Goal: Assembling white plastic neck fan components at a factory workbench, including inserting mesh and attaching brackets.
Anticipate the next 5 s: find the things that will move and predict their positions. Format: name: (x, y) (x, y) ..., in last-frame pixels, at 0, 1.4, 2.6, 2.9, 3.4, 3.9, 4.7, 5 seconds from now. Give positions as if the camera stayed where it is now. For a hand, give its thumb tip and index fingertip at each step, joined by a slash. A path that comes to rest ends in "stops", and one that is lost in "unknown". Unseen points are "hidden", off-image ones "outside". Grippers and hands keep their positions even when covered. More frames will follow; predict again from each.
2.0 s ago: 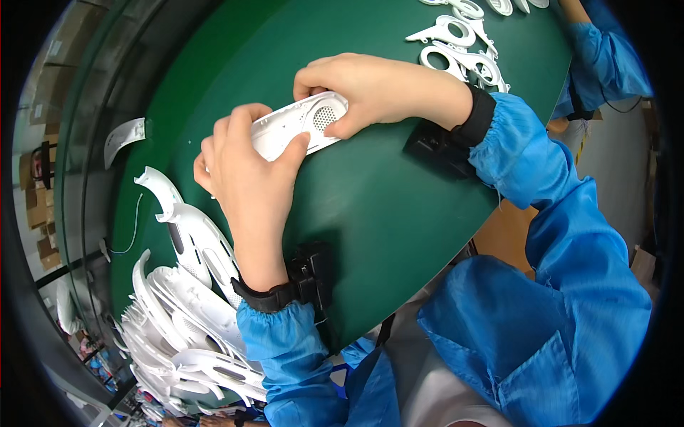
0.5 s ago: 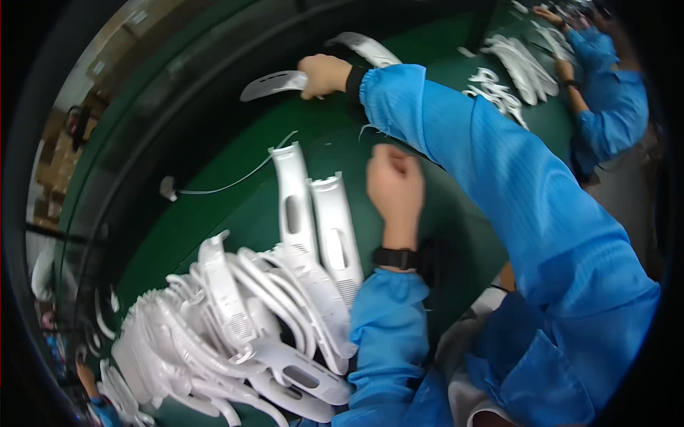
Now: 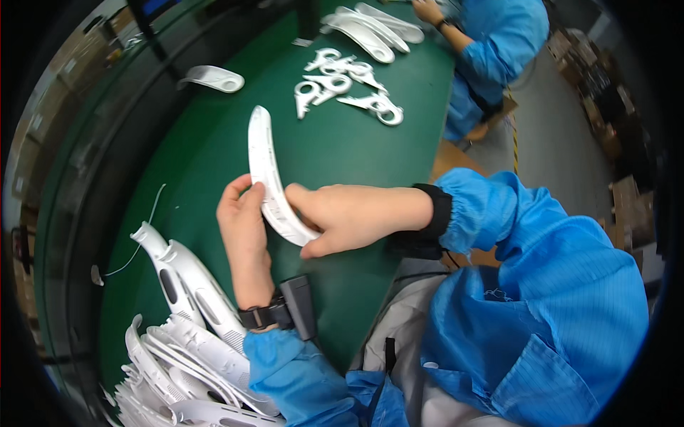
white curved fan shell: (268, 184) (279, 193) (280, 195) (275, 196) (280, 191) (274, 197) (269, 171) (232, 134)
white ring bracket: (367, 102) (309, 173) (311, 176) (307, 180) (311, 171) (303, 173) (301, 159) hidden
left hand: (252, 178)/(255, 176) (284, 187)/(277, 195) (304, 198)/(290, 198) (297, 206)/(286, 208) (304, 197)/(289, 203) (283, 197)/(257, 174) (250, 190)/(244, 191) (293, 189)/(292, 188)
right hand: (307, 255)/(295, 211) (316, 183)/(307, 175) (318, 191)/(296, 170) (314, 195)/(295, 175) (313, 188)/(306, 176) (305, 193)/(286, 180) (298, 162)/(308, 160) (261, 127)/(273, 129)

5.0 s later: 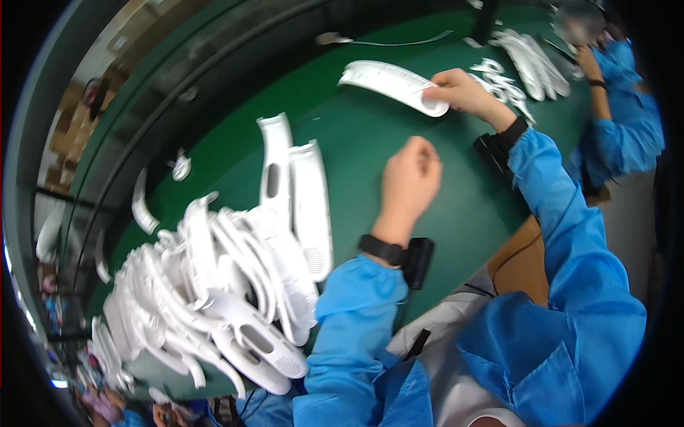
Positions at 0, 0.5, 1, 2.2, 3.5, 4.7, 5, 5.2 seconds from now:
white curved fan shell: (393, 84) (331, 57) (331, 57) (331, 57) (331, 57) hidden hidden hidden
white curved fan shell: (141, 203) (141, 203) (141, 203) (141, 203) (377, 118) (371, 170) (361, 171) (358, 171)
white ring bracket: (526, 135) (524, 137) (521, 139) (363, 114) (415, 160) (419, 150) (414, 160) (410, 162)
left hand: (429, 158)/(428, 157) (414, 150)/(414, 152) (321, 139)/(320, 142) (373, 126)/(373, 120) (361, 108)/(377, 114) (402, 173)/(395, 158) (394, 180)/(385, 174) (390, 181)/(380, 175)
right hand: (422, 93)/(428, 100) (406, 89)/(399, 76) (509, 152)/(515, 131) (380, 99)/(374, 91) (418, 144)/(411, 147) (406, 165)/(397, 161) (409, 174)/(400, 167) (412, 177)/(397, 166)

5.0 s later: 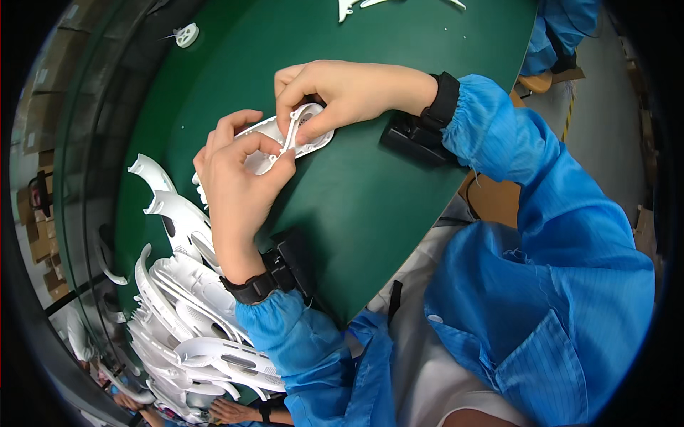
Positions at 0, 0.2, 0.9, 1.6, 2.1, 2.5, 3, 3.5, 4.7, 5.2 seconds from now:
white curved fan shell: (263, 145) (261, 146) (264, 148) outside outside outside outside outside hidden hidden
white curved fan shell: (108, 265) (108, 265) (108, 265) (108, 265) (108, 265) (113, 165) (319, 86) (282, 114) (275, 134) (274, 143)
white ring bracket: hidden hidden hidden hidden hidden hidden outside outside (330, 104) (321, 107)
left hand: (288, 156)/(274, 153) (283, 160)/(270, 158) (282, 149)/(260, 125) (267, 109)/(265, 110) (292, 106)/(277, 99) (290, 108)/(283, 104) (251, 85)/(264, 91) (252, 133)/(254, 115) (310, 141)/(294, 146) (300, 132)/(276, 120)
right hand: (303, 141)/(291, 135) (311, 141)/(287, 135) (286, 141)/(286, 127) (215, 26)/(217, 20) (112, 207)/(128, 178) (97, 202)/(102, 201) (311, 132)/(313, 128) (390, 5)/outside (332, 120)/(322, 100) (328, 127)/(307, 105)

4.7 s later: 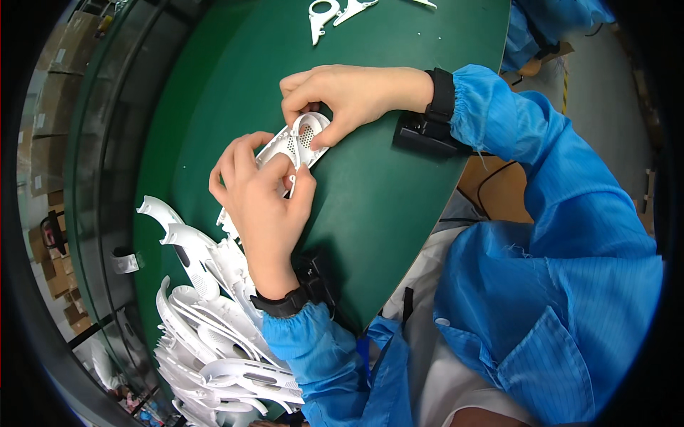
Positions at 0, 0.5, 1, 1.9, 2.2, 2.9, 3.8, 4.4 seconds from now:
white curved fan shell: (274, 160) (275, 168) (297, 142) (211, 5) (211, 5) (211, 5) (211, 5) hidden
white curved fan shell: (125, 262) (125, 262) (125, 262) (125, 262) (128, 183) (249, 127) (259, 142) (255, 142)
white ring bracket: (302, 142) (298, 144) (292, 156) hidden hidden hidden hidden hidden
white ring bracket: (321, 16) (321, 16) (321, 16) (321, 16) (321, 16) (321, 16) (287, 61) (275, 120)
left hand: (300, 171)/(286, 176) (291, 162)/(266, 154) (292, 151)/(271, 143) (269, 134)/(265, 137) (270, 133)/(262, 136) (231, 136)/(237, 132) (237, 151)/(220, 136) (264, 154)/(254, 162)
right hand: (319, 146)/(307, 128) (317, 153)/(295, 134) (301, 137)/(303, 124) (138, 135)/(132, 120) (136, 198)/(136, 192) (282, 209)/(269, 201) (284, 42)/(303, 55) (281, 118)/(294, 112)

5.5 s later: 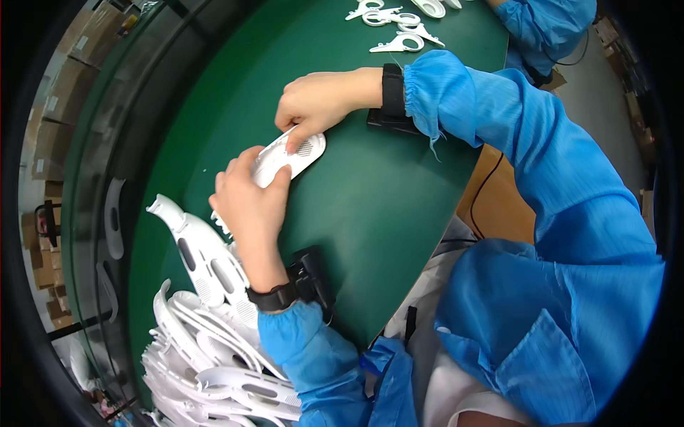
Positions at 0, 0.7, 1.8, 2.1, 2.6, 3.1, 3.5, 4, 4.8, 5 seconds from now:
white curved fan shell: (275, 165) (286, 144) (246, 16) (246, 16) (246, 16) (246, 16) (246, 16) hidden hidden hidden
white curved fan shell: (114, 217) (114, 217) (107, 214) (146, 180) (317, 139) (347, 154) (346, 166) stops
white ring bracket: (401, 44) (401, 44) (401, 44) (401, 44) (401, 44) (390, 45) (375, 105) (362, 153) (355, 152) (354, 154)
left hand: (286, 170)/(258, 154) (248, 176)/(231, 169) (301, 150)/(285, 142) (292, 154)/(278, 145) (285, 166)/(286, 110) (324, 173)/(322, 159) (350, 165)/(318, 137) (356, 176)/(342, 177) (349, 160)/(323, 155) (343, 167)/(321, 152)
right hand: (294, 153)/(303, 132) (299, 137)/(315, 116) (140, 173)/(134, 180) (216, 132)/(206, 134) (367, 124)/(365, 129) (404, 49)/(390, 24) (383, 110)/(377, 102) (372, 155)/(361, 143) (369, 162)/(342, 138) (359, 165)/(354, 148)

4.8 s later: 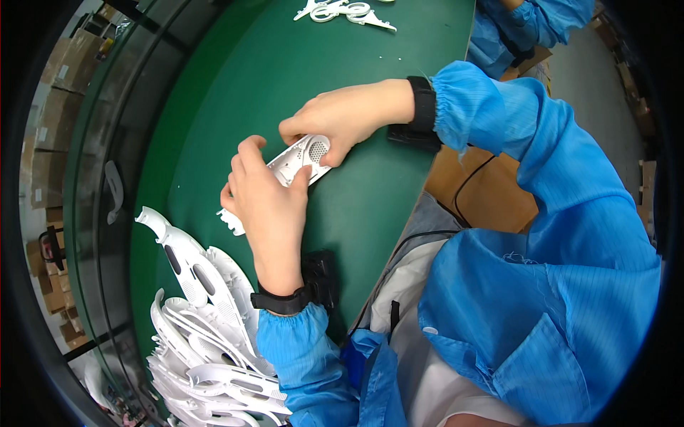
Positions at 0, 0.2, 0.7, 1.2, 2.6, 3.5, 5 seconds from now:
white curved fan shell: (282, 173) (288, 172) (262, 167) (198, 70) (187, 40) (187, 40) hidden
white curved fan shell: (113, 190) (113, 190) (113, 190) (113, 190) (239, 199) (250, 187) (247, 190)
white ring bracket: (311, 154) (312, 157) (283, 150) hidden hidden hidden hidden
white ring bracket: hidden hidden hidden hidden (305, 7) (308, 84) (261, 175)
left hand: (302, 163)/(275, 161) (298, 170)/(276, 158) (271, 162)/(252, 152) (277, 167)/(278, 164) (231, 171)/(234, 159) (242, 155)/(244, 156) (272, 175)/(251, 174)
right hand: (325, 162)/(296, 142) (314, 166)/(311, 149) (285, 157)/(294, 140) (224, 69)/(229, 53) (338, 214)/(317, 192) (311, 55)/(310, 62) (296, 168)/(264, 151)

